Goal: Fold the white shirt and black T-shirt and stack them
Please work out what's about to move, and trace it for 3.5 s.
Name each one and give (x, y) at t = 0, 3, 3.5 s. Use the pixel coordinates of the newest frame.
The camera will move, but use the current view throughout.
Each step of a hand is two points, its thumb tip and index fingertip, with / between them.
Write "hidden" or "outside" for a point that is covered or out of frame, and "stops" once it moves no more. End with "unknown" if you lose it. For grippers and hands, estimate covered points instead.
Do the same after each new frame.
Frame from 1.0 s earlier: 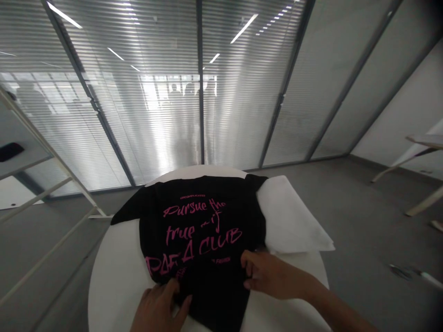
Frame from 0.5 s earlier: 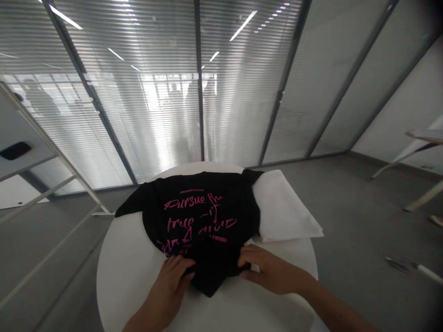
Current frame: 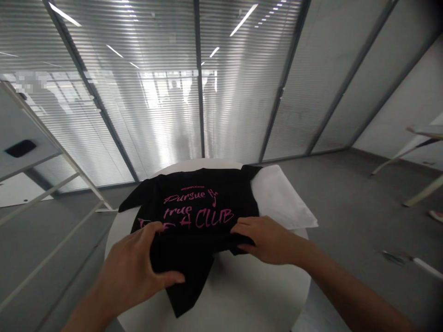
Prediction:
black T-shirt with pink lettering: (194, 221) (202, 230) (201, 225)
left hand: (176, 267)/(164, 228) (161, 195)/(157, 188) (156, 195)/(154, 188)

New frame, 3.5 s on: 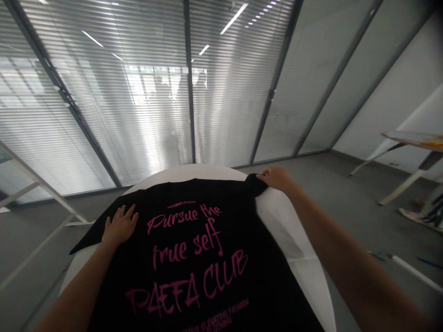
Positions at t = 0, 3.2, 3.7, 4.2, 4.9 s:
black T-shirt with pink lettering: (194, 254) (193, 247) (192, 245) (191, 245) (189, 240)
left hand: (136, 214)/(134, 205) (88, 205)/(79, 194) (86, 208)/(75, 201) (85, 199)/(80, 191) (150, 196)/(143, 178)
right hand: (260, 176)/(266, 178) (147, 208)/(145, 199) (148, 197)/(149, 189) (147, 205)/(147, 198) (165, 181)/(157, 186)

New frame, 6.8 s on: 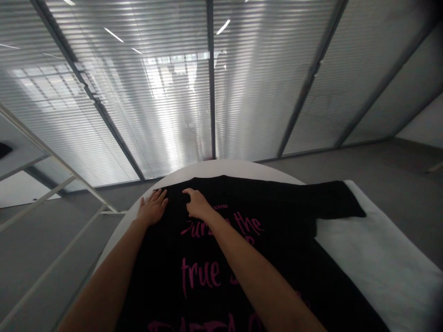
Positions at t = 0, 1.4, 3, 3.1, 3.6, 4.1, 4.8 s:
black T-shirt with pink lettering: (221, 258) (226, 267) (245, 262) (248, 259) (241, 257) (237, 255) (236, 257)
left hand: (168, 200)/(167, 191) (188, 220)/(187, 209) (277, 165)/(277, 176) (276, 175)/(279, 171) (262, 170)/(263, 155) (252, 180)/(252, 169) (247, 194)/(246, 190)
right hand: (189, 205)/(181, 193) (334, 184)/(338, 179) (298, 196)/(274, 182) (289, 206)/(262, 191) (290, 219)/(291, 186) (313, 205)/(297, 198) (283, 215)/(282, 218)

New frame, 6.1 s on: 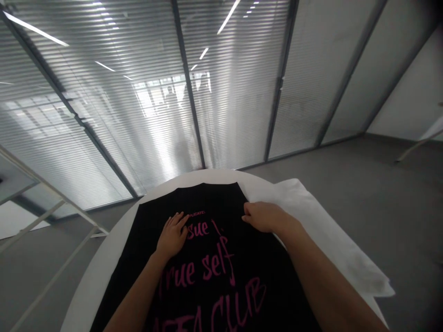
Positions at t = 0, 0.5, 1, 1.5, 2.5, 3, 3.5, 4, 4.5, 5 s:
black T-shirt with pink lettering: (199, 261) (199, 263) (193, 265) (194, 260) (151, 273) (148, 276) (156, 277) (199, 264) (191, 279) (192, 311)
left hand: (186, 226)/(188, 216) (184, 227)/(188, 216) (185, 210)/(190, 210) (213, 191)/(215, 192) (143, 204)/(147, 201) (138, 216)/(134, 221) unknown
right hand: (244, 217)/(247, 215) (243, 213)/(246, 211) (232, 205)/(230, 196) (220, 225)/(219, 205) outside/(125, 285) outside/(125, 330) (181, 230)/(188, 229) (216, 198)/(217, 199) (222, 242)/(218, 229) outside

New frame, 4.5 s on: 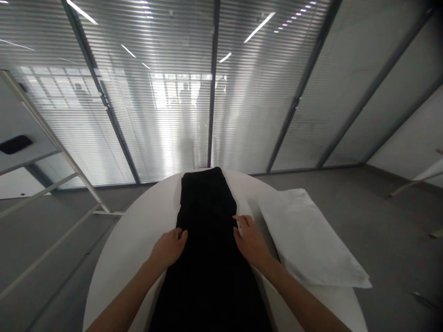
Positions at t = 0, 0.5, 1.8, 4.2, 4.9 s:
black T-shirt with pink lettering: (208, 254) (210, 276) (214, 297) (213, 330) (209, 287)
left hand: (187, 229)/(183, 241) (199, 320)/(192, 296) outside outside (198, 261)/(196, 242)
right hand: (237, 229)/(233, 219) outside outside outside (236, 282)/(235, 255)

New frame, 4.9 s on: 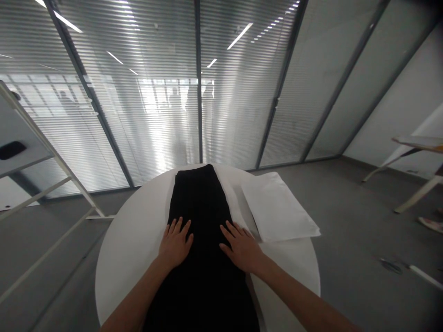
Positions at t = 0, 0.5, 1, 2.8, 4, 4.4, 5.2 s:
black T-shirt with pink lettering: (201, 251) (200, 233) (199, 221) (199, 214) (200, 210) (200, 207) (200, 222)
left hand: (191, 232)/(189, 221) (180, 178)/(179, 179) (184, 176)/(179, 174) (182, 172)/(180, 166) (181, 167)/(179, 165) (180, 167)/(179, 166) (172, 190)/(175, 189)
right hand: (222, 243)/(221, 226) (220, 189)/(219, 190) (209, 173)/(210, 166) unknown

